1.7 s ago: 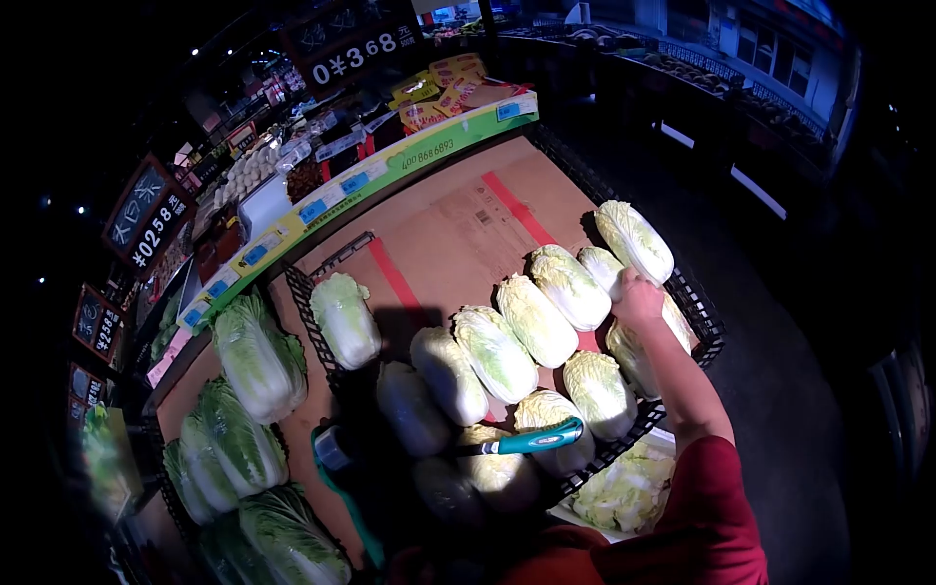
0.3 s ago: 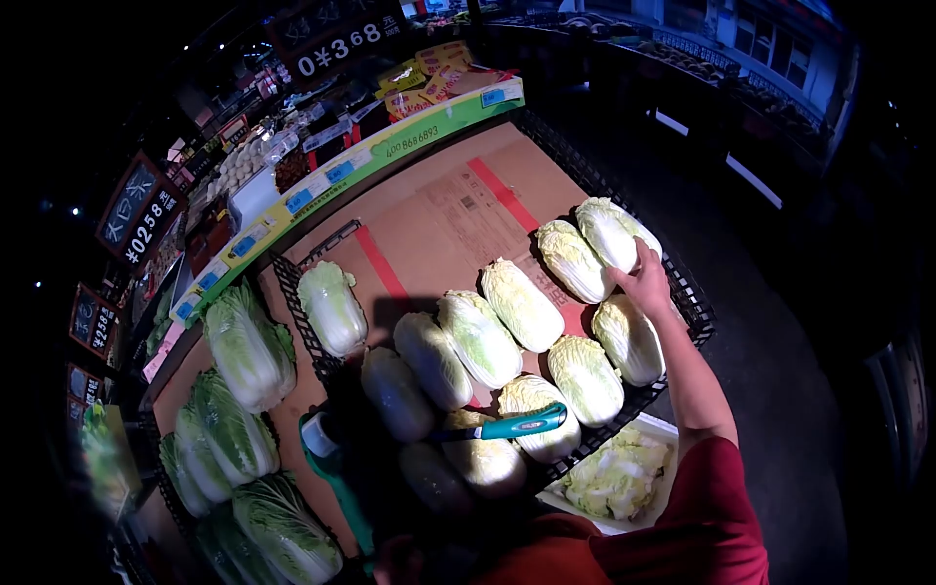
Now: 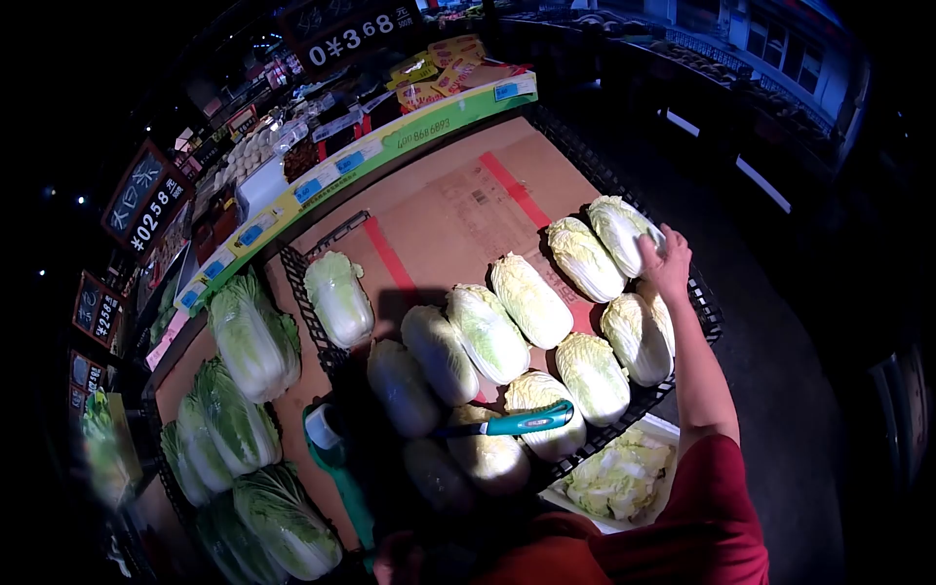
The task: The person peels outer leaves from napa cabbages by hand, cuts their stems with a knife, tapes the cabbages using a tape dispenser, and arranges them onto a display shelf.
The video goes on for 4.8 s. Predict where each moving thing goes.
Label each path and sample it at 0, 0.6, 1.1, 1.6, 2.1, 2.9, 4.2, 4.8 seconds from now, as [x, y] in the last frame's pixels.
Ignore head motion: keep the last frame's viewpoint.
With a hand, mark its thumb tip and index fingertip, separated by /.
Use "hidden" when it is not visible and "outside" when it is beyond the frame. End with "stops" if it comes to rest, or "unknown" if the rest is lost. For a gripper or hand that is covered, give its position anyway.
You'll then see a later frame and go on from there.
large leafy napa cabbage: [339, 298] [339, 298] [339, 298] [339, 298] [340, 297] [363, 551] outside outside
teal-handled knife: [510, 423] [510, 423] [510, 423] [510, 423] [510, 423] [510, 423] outside [740, 474]
left hand: [413, 550]/[409, 531] [414, 548]/[411, 531] [403, 545]/[400, 531] [412, 552]/[401, 533] [393, 575]/[381, 565] [366, 576]/[370, 538] outside outside
right hand: [636, 243]/[663, 224] [612, 266]/[645, 245] [623, 269]/[644, 227] [611, 253]/[633, 217] [339, 320]/[354, 287] [446, 534]/[416, 480] outside [736, 502]/[742, 482]

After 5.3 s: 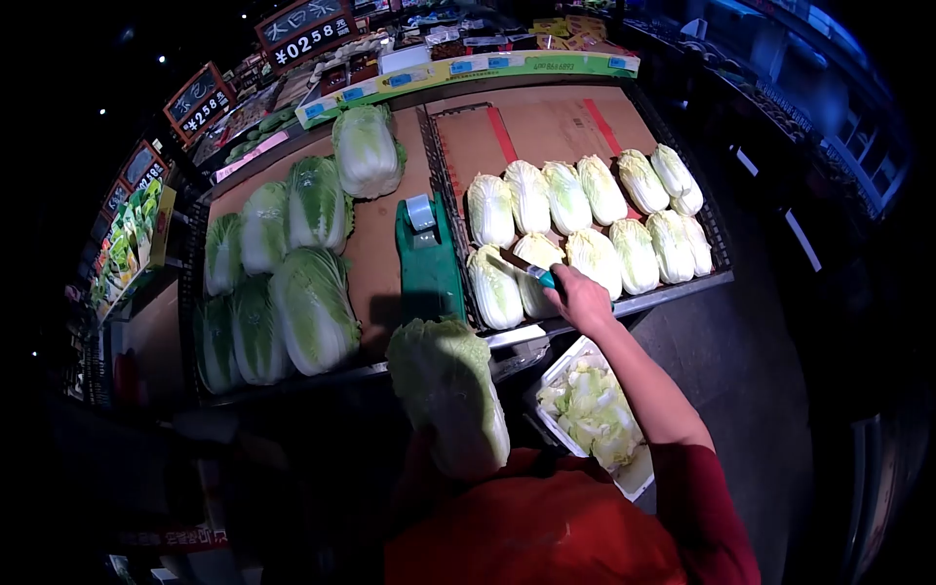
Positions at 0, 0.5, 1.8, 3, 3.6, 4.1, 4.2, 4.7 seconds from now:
large leafy napa cabbage: [449, 396] [411, 367] [532, 407] [580, 390] [579, 387] [580, 386] [581, 388] [577, 374]
teal-handled knife: [535, 272] [521, 248] stops
pale green cabbage leaf: hidden hidden hidden hidden hidden [610, 377] [610, 379] [616, 450]
left hand: [418, 420]/[458, 407] [385, 402]/[420, 389] [502, 416]/[518, 413] [556, 399]/[563, 380] [568, 404]/[566, 379] [561, 396]/[561, 378] [563, 395]/[565, 378] [554, 375]/[578, 374]
right hand: [549, 291]/[556, 273] [526, 269]/[521, 235] [668, 416]/[664, 416] [610, 348]/[607, 337] [605, 372]/[616, 356] [618, 397]/[627, 386] [617, 395]/[628, 386] [636, 442]/[640, 434]

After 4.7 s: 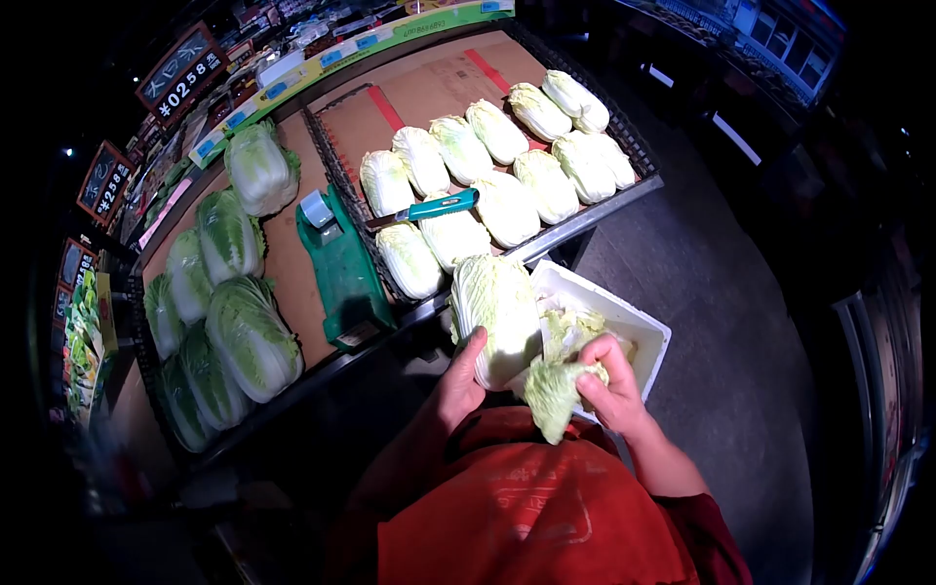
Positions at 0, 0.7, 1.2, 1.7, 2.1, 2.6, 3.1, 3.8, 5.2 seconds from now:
large leafy napa cabbage: [496, 320] [474, 303] [504, 333] [506, 340] [512, 334] [468, 304] [446, 290] [548, 298] [616, 301]
pale green cabbage leaf: [556, 392] [710, 379] hidden hidden hidden hidden hidden hidden hidden
pale green cabbage leaf: hidden hidden hidden [557, 297] [575, 315] [611, 355] [699, 357] hidden hidden
left hand: [477, 328]/[507, 321] [455, 317]/[490, 296] [454, 352]/[520, 324] [471, 357]/[510, 332] [482, 355]/[510, 332] [486, 325]/[479, 294] [408, 316]/[455, 285] [504, 332]/[505, 299] [582, 360]/[591, 334]
right hand: [576, 378]/[579, 367] [741, 355]/[741, 351] [561, 295]/[556, 262] [549, 302]/[547, 274] [558, 342]/[544, 308] [603, 379]/[608, 335] [719, 367]/[724, 345] [591, 306]/[552, 304] [650, 321]/[605, 302]

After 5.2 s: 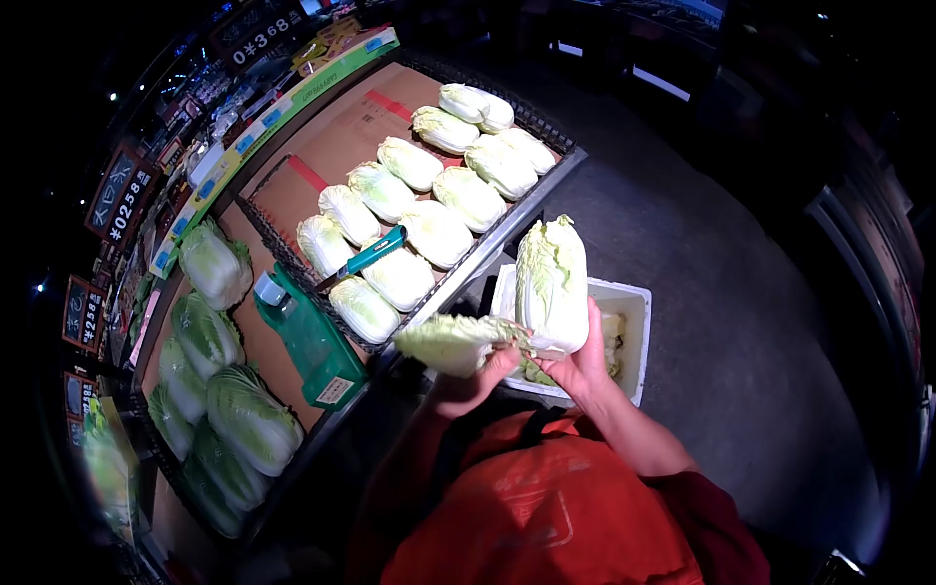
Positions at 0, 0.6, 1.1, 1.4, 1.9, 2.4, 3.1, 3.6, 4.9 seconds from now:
large leafy napa cabbage: [551, 288] [617, 276] [572, 291] [545, 292] [514, 291] [482, 290] [442, 283] [500, 338] [470, 369]
pale green cabbage leaf: [459, 342] [496, 319] hidden hidden hidden hidden hidden hidden hidden
pale green cabbage leaf: hidden hidden hidden hidden hidden [547, 266] [596, 282] hidden hidden
left hand: [521, 358]/[523, 331] [525, 337]/[520, 319] [540, 297]/[575, 301] [505, 297]/[544, 287] [492, 306]/[505, 287] [471, 309]/[469, 286] [401, 298]/[459, 276] [499, 385]/[469, 305] [448, 399]/[457, 335]
right hand: [591, 296]/[541, 292] [647, 293]/[591, 279] [604, 310]/[578, 301] [590, 294]/[574, 277] [529, 279]/[542, 254] [550, 283]/[558, 267] [601, 290]/[604, 275] [554, 296]/[484, 332] [474, 387]/[476, 293]

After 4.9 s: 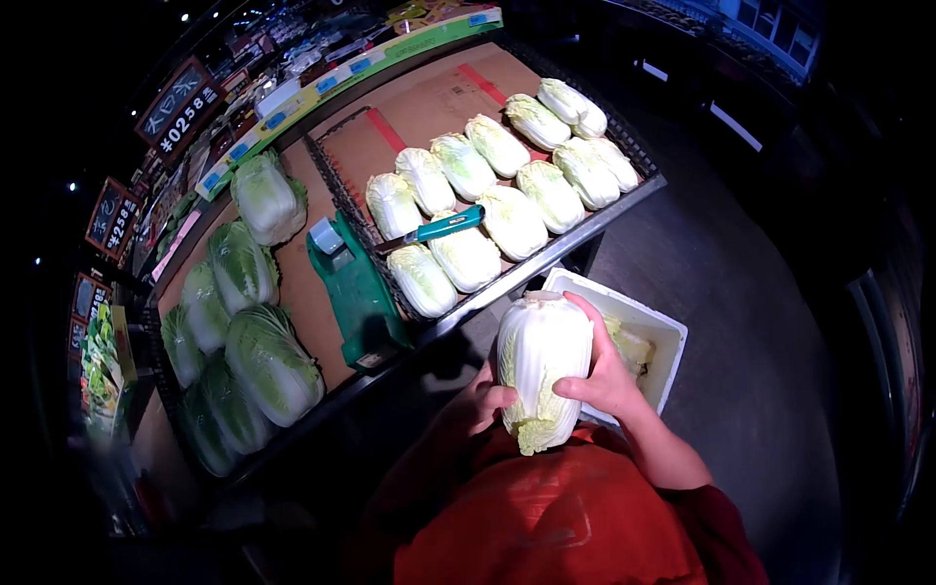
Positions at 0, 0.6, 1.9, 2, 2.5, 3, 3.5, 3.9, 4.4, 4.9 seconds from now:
large leafy napa cabbage: [544, 369] [417, 384] hidden hidden [556, 407] [576, 422] [597, 419] [586, 414] [581, 416] [592, 420]
teal-handled knife: [431, 231] [431, 231] [625, 367] [630, 369] [655, 376] [618, 417] [660, 403] [624, 424] [641, 403] [636, 416]
left hand: [518, 395]/[530, 331] [415, 410]/[411, 354] unknown
right hand: [551, 389]/[566, 295] [434, 311]/[430, 259] [630, 375]/[615, 369] [634, 379]/[619, 373] [637, 390]/[636, 388] [626, 426]/[639, 415] [665, 399]/[669, 410] [631, 434]/[640, 422] [636, 413]/[649, 410] [636, 425]/[650, 418]

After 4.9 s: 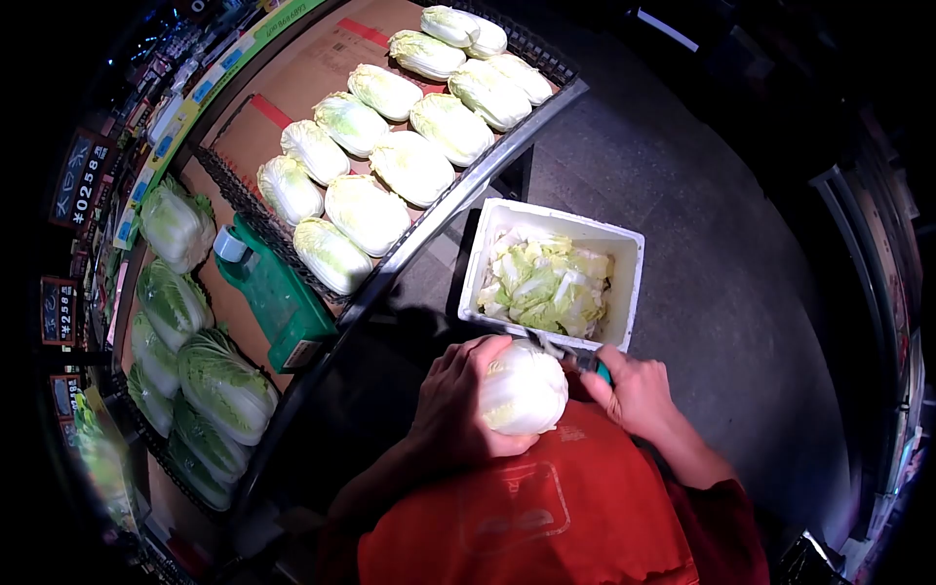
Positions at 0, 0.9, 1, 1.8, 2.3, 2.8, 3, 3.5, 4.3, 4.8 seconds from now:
large leafy napa cabbage: [522, 388] [467, 381] [452, 378] [289, 405] [336, 310] [405, 381] [384, 417] [291, 448] [241, 404] [244, 411]
teal-handled knife: [585, 363] [586, 315] [593, 301] [368, 185] stops
strip of clear tape: hidden hidden hidden hidden hidden hidden hidden hidden [249, 365] [327, 480]
left hand: [525, 429]/[507, 339] [483, 424]/[444, 337] [471, 419]/[428, 334] [242, 432]/[268, 385] [263, 335]/[301, 276] [388, 426]/[347, 368] [379, 455]/[337, 404] [282, 501]/[289, 468] [235, 454]/[229, 427] [244, 460]/[212, 410]
right hand: [583, 378]/[601, 364] [587, 317]/[587, 334] [594, 280]/[576, 310] [360, 202]/[347, 169] [390, 276]/[383, 246] [469, 392]/[380, 315] [440, 433]/[352, 378] [286, 312]/[250, 304] [287, 398]/[267, 395] [404, 533]/[379, 529]

